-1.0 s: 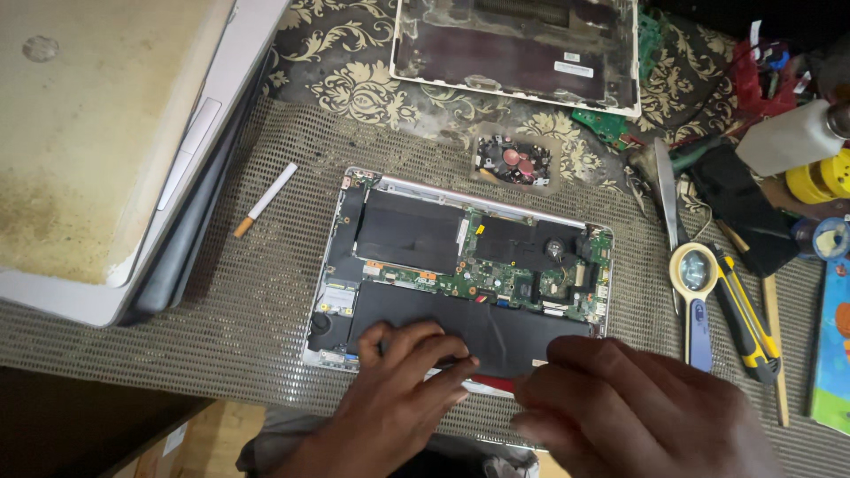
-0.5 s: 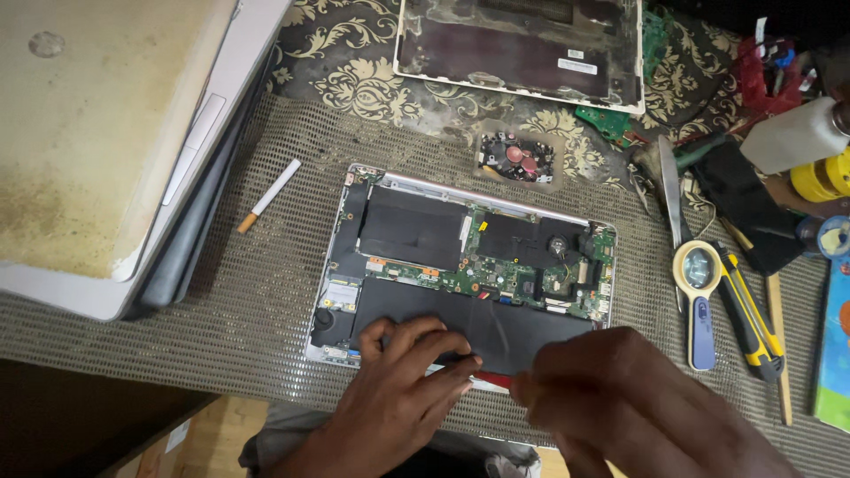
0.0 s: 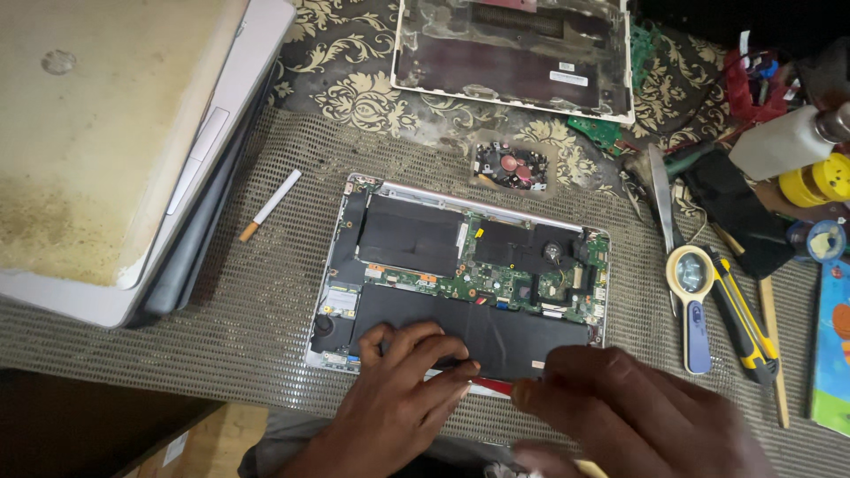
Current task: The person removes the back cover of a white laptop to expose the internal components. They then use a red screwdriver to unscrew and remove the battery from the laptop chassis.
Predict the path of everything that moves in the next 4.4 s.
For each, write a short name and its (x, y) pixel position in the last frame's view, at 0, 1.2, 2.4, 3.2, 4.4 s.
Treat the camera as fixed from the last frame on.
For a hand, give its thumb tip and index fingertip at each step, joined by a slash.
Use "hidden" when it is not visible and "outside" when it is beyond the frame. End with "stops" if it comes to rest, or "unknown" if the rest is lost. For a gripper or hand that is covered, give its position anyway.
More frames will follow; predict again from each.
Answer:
red screwdriver: (509, 389) (518, 399) (637, 391) (647, 347) (696, 306)
left hand: (466, 385)/(474, 369) (468, 384)/(471, 377) (454, 393)/(462, 387) (475, 392)/(466, 403) (478, 169)/(512, 148)
right hand: (517, 443)/(520, 388) (537, 434)/(526, 401) (690, 393)/(638, 375) (714, 347)/(730, 333) (748, 324)/(757, 330)

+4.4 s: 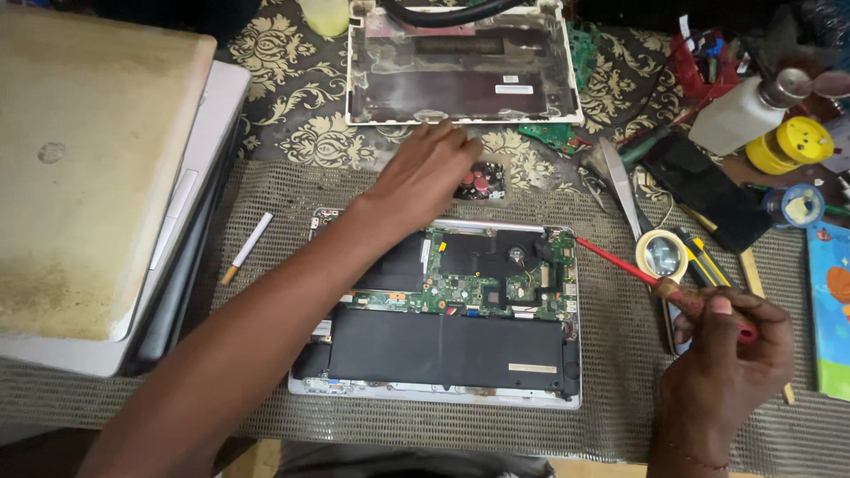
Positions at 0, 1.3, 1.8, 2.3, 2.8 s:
red screwdriver: (664, 288) (663, 269) (636, 280) (625, 286) (622, 286)
right hand: (718, 300)/(727, 304) (709, 290)/(678, 283) (637, 286)/(656, 304) (630, 343)/(633, 323) (602, 338)/(598, 327)

